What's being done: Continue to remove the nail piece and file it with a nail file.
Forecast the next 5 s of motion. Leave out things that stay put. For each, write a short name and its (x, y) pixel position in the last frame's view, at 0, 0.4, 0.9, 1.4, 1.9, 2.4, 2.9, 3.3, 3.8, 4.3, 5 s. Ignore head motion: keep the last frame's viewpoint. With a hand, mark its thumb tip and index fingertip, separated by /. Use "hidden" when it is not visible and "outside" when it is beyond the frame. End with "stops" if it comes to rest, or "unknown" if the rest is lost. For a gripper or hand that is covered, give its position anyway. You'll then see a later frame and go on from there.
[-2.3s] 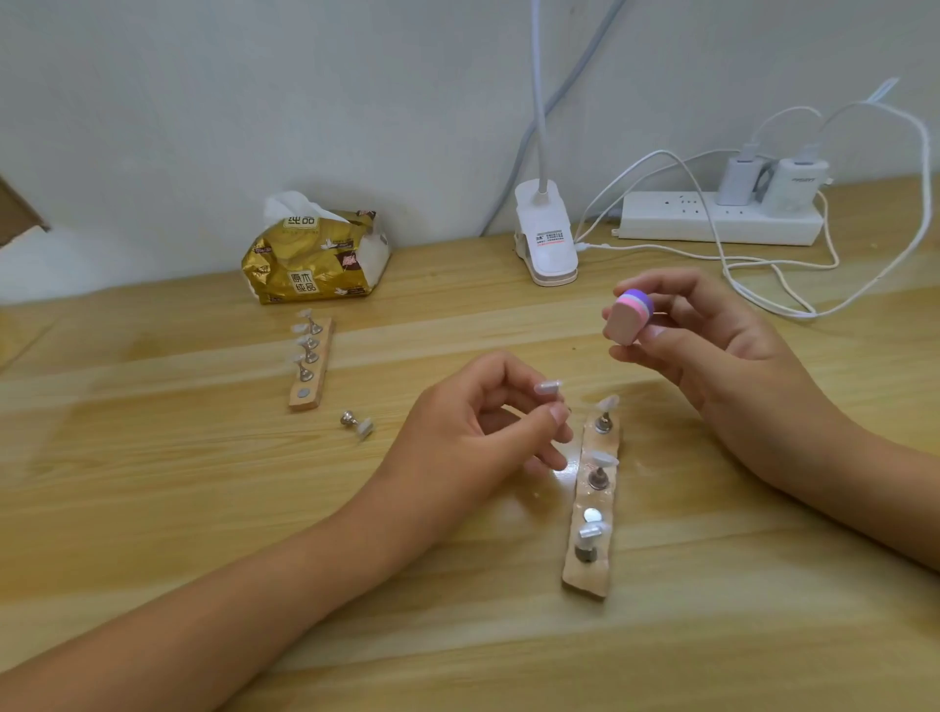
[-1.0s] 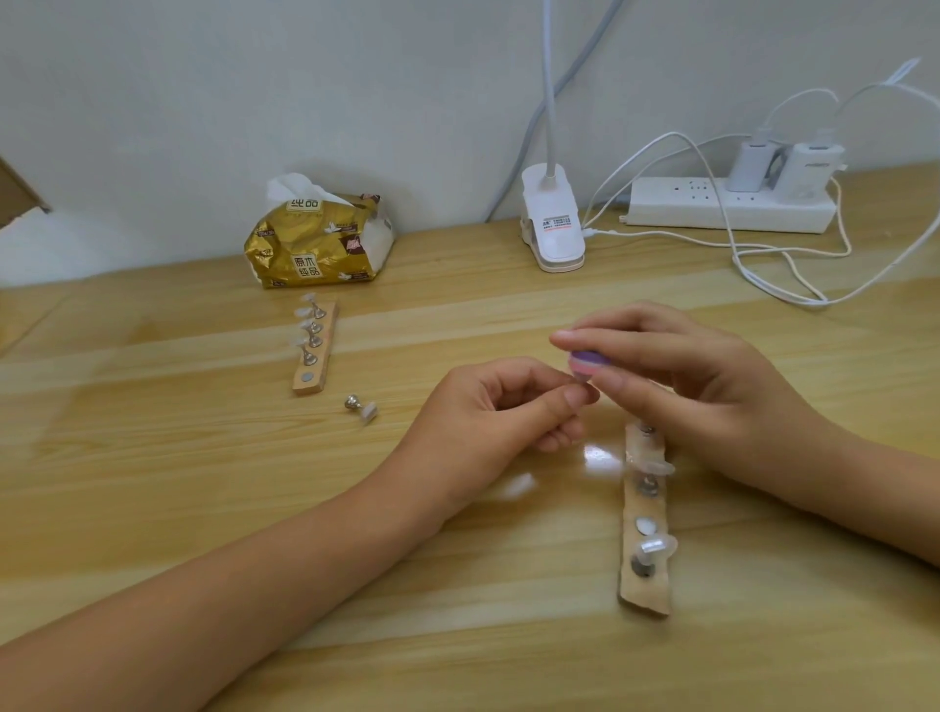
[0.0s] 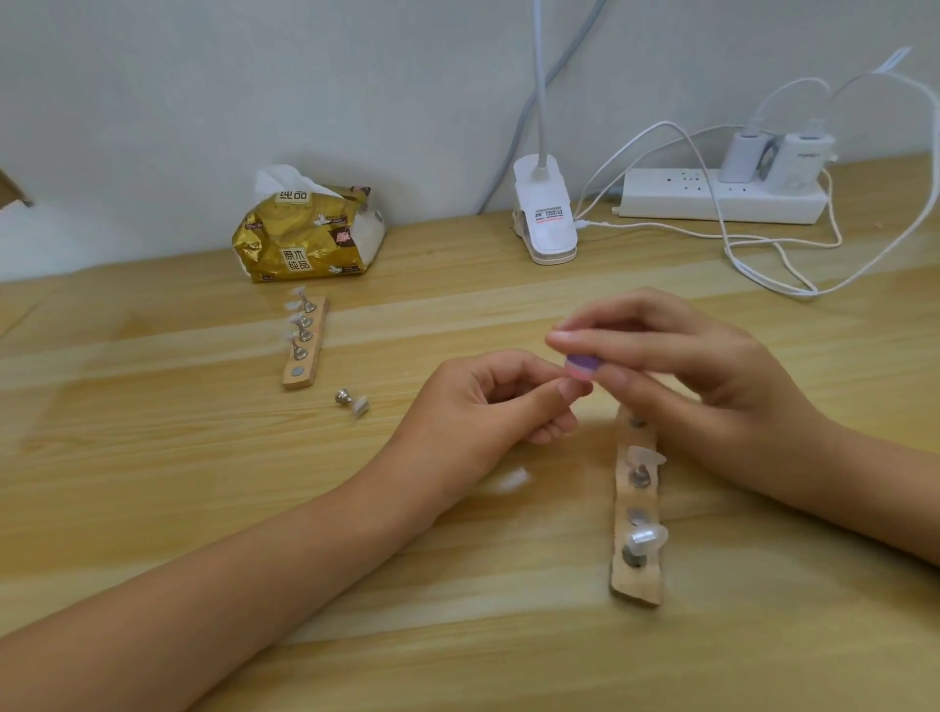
pink and purple nail buffer block: (583, 366) (576, 363) (599, 317) (588, 383) (594, 357) (591, 347) (599, 348) (601, 344) (591, 347) stops
pearly nail tip on metal stand: hidden hidden (577, 366) (575, 369) (572, 372) (572, 363) (569, 359) (570, 360) (561, 353) (571, 363) (585, 377)
left hand: (576, 388)/(588, 394) (582, 392)/(586, 400) (581, 382)/(590, 375) (585, 392)/(563, 391) (577, 388)/(564, 387) (572, 382)/(560, 383) (568, 378)/(557, 379) (571, 380)/(557, 378) (564, 374)/(550, 375) (574, 387)/(557, 383) (585, 396)/(567, 396)
right hand: (590, 368)/(553, 334) (585, 378)/(548, 343) (614, 327)/(575, 297) (588, 380)/(566, 350) (595, 357)/(574, 335) (603, 351)/(577, 334) (600, 353)/(582, 334) (590, 357)/(589, 332) (587, 365)/(580, 337) (622, 333)/(577, 308) (611, 340)/(567, 320)

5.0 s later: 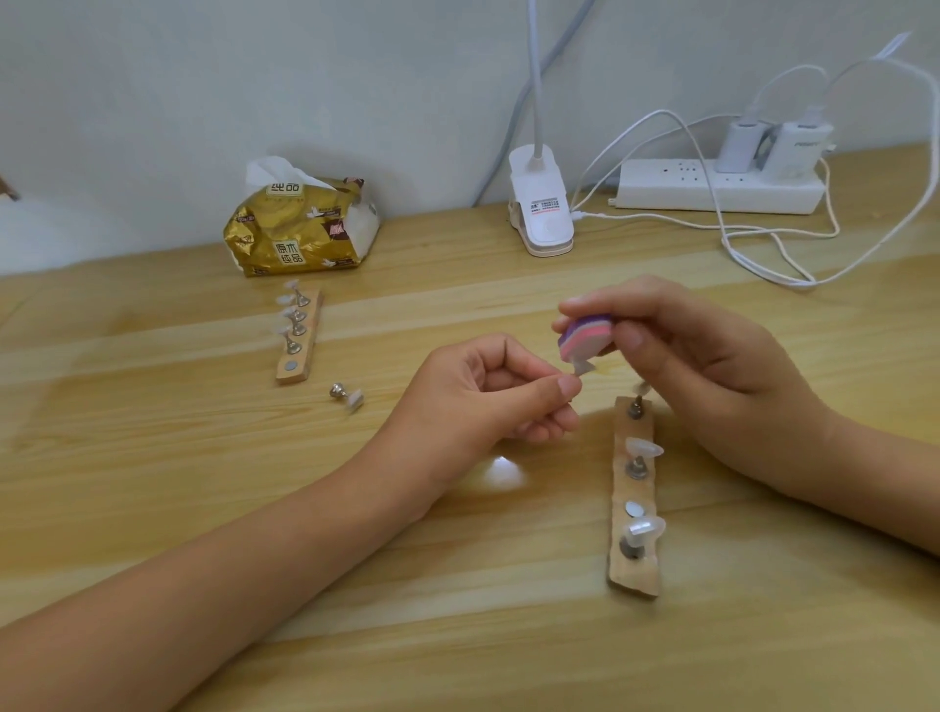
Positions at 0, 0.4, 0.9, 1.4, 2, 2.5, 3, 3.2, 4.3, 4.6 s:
left hand: (582, 388)/(563, 388) (574, 386)/(558, 386) (575, 380)/(551, 379) (574, 379)/(552, 378) (574, 377)/(550, 376) (574, 375)/(551, 373) (575, 381)/(554, 379) (575, 380)/(554, 379) (577, 386)/(559, 381) (578, 389)/(560, 384)

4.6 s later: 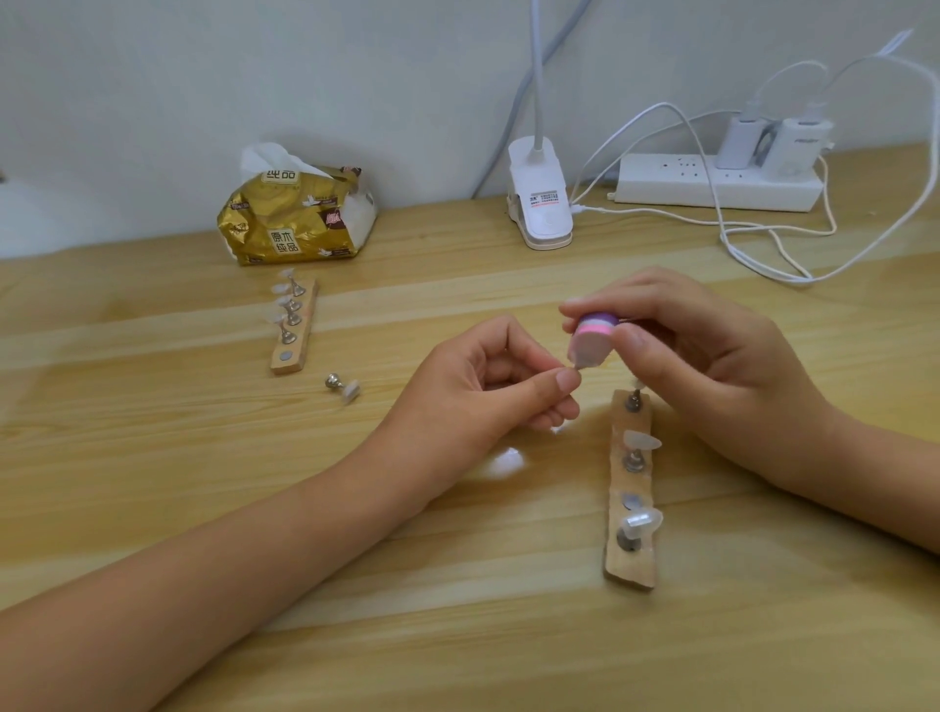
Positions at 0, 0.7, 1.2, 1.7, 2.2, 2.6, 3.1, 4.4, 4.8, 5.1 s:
pink and purple nail buffer block: (593, 339) (596, 332) (595, 341) (610, 313) (610, 306) (602, 320) (589, 335) hidden hidden hidden
left hand: (576, 381)/(558, 376) (568, 371)/(550, 369) (564, 363)/(572, 355) (566, 365)/(563, 359) (579, 375)/(570, 361) (574, 371)/(560, 367) (577, 370)/(562, 370) unknown
right hand: (605, 331)/(571, 313) (607, 325)/(577, 301) (590, 352)/(567, 324) (598, 328)/(580, 300) (630, 289)/(606, 268) (629, 301)/(601, 273) (597, 331)/(578, 297) unknown

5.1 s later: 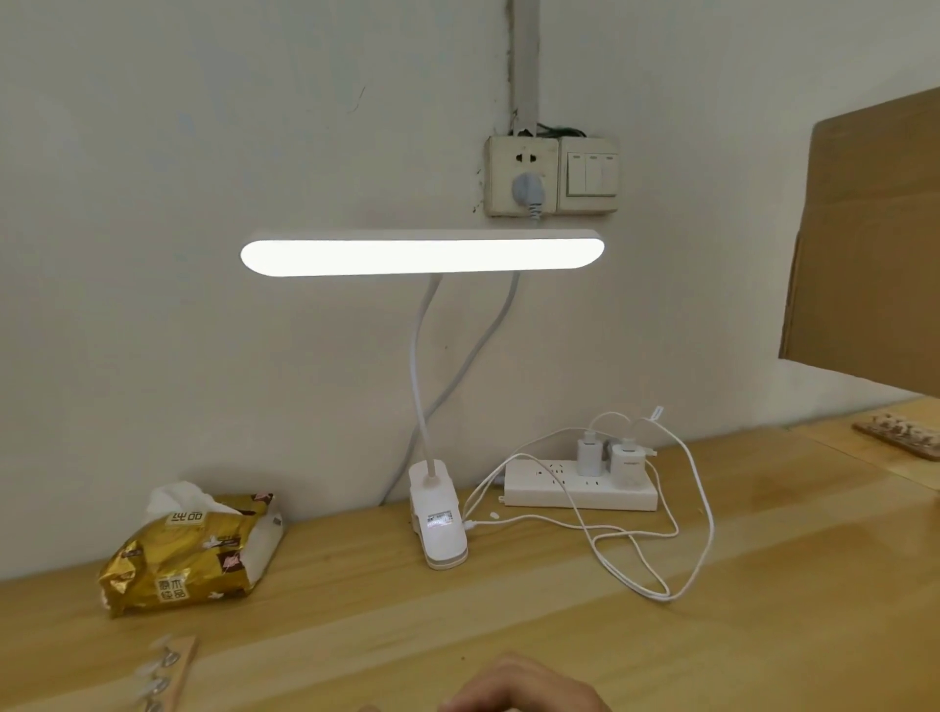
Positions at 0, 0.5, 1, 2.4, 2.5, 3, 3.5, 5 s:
pink and purple nail buffer block: hidden outside outside outside outside outside outside (497, 681)

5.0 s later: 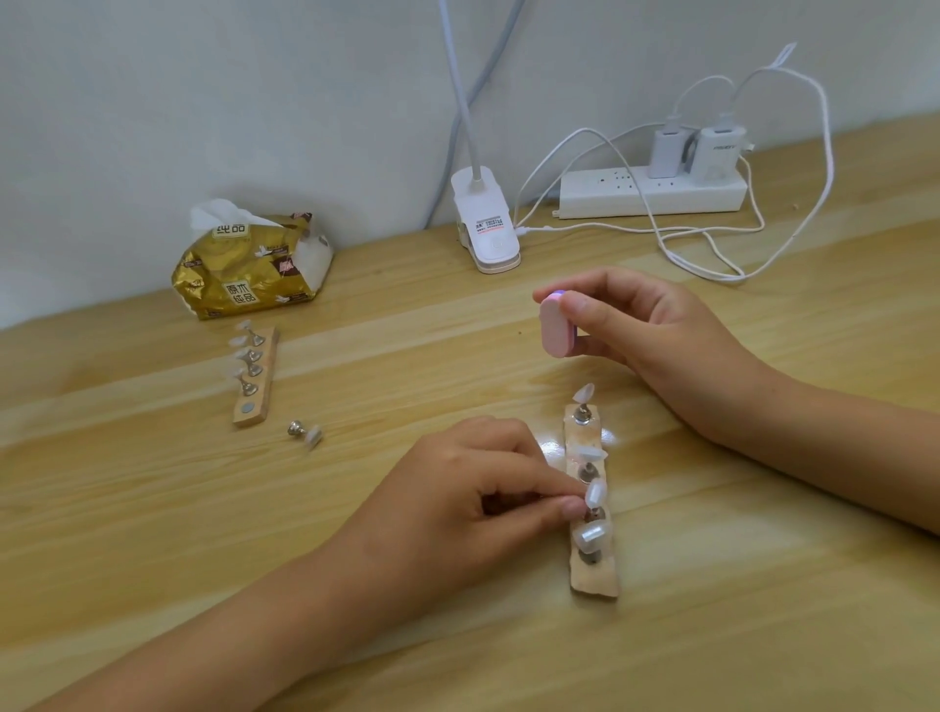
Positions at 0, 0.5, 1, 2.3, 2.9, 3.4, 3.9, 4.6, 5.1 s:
pink and purple nail buffer block: (558, 324) (558, 314) (551, 307) (524, 370) (525, 356) (533, 378) (548, 317) (525, 380) (527, 369)
wide pearly nail tip on metal stand: (590, 542) (591, 544) (503, 389) hidden (513, 374) (511, 368) (509, 361) hidden hidden
left hand: (580, 500)/(584, 493) (585, 542)/(579, 535) (502, 408)/(523, 398) (519, 391)/(532, 403) (515, 391)/(525, 400) (514, 392)/(522, 399) (505, 383)/(526, 379) (504, 382)/(517, 385) (507, 386)/(526, 387)
right hand: (561, 305)/(538, 300) (571, 300)/(541, 286) (558, 314)/(541, 285) (528, 375)/(491, 340) (538, 360)/(506, 344) (529, 373)/(506, 352) (549, 335)/(528, 306) (522, 382)/(507, 344) (527, 380)/(507, 346)

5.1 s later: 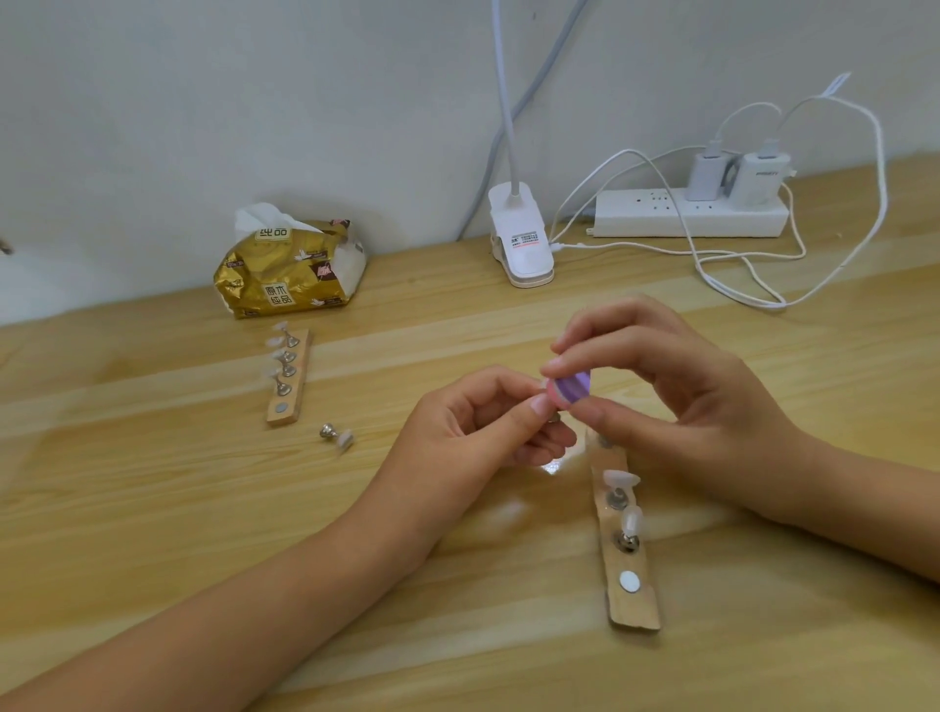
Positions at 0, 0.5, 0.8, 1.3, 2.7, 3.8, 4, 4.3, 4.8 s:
pink and purple nail buffer block: (568, 388) (567, 372) (564, 380) (568, 367) (561, 384) (560, 374) (555, 379) (567, 366) (569, 355)
wide pearly nail tip on metal stand: hidden (546, 384) (548, 386) (550, 389) (575, 405) (568, 397) (568, 396) (564, 394) (557, 385)
left hand: (548, 403)/(565, 405) (545, 400)/(562, 402) (549, 399)/(566, 402) (549, 402)/(566, 405) (563, 425)/(524, 388) (549, 414)/(509, 383) (549, 414)/(509, 383) (545, 416)/(507, 387) (541, 409)/(508, 383)
right hand: (568, 399)/(549, 364) (563, 398)/(552, 363) (561, 395)/(542, 365) (561, 392)/(545, 356) (592, 364)/(543, 360) (589, 358)/(549, 350) (578, 362)/(542, 355) (593, 358)/(546, 349) (590, 355)/(547, 348)

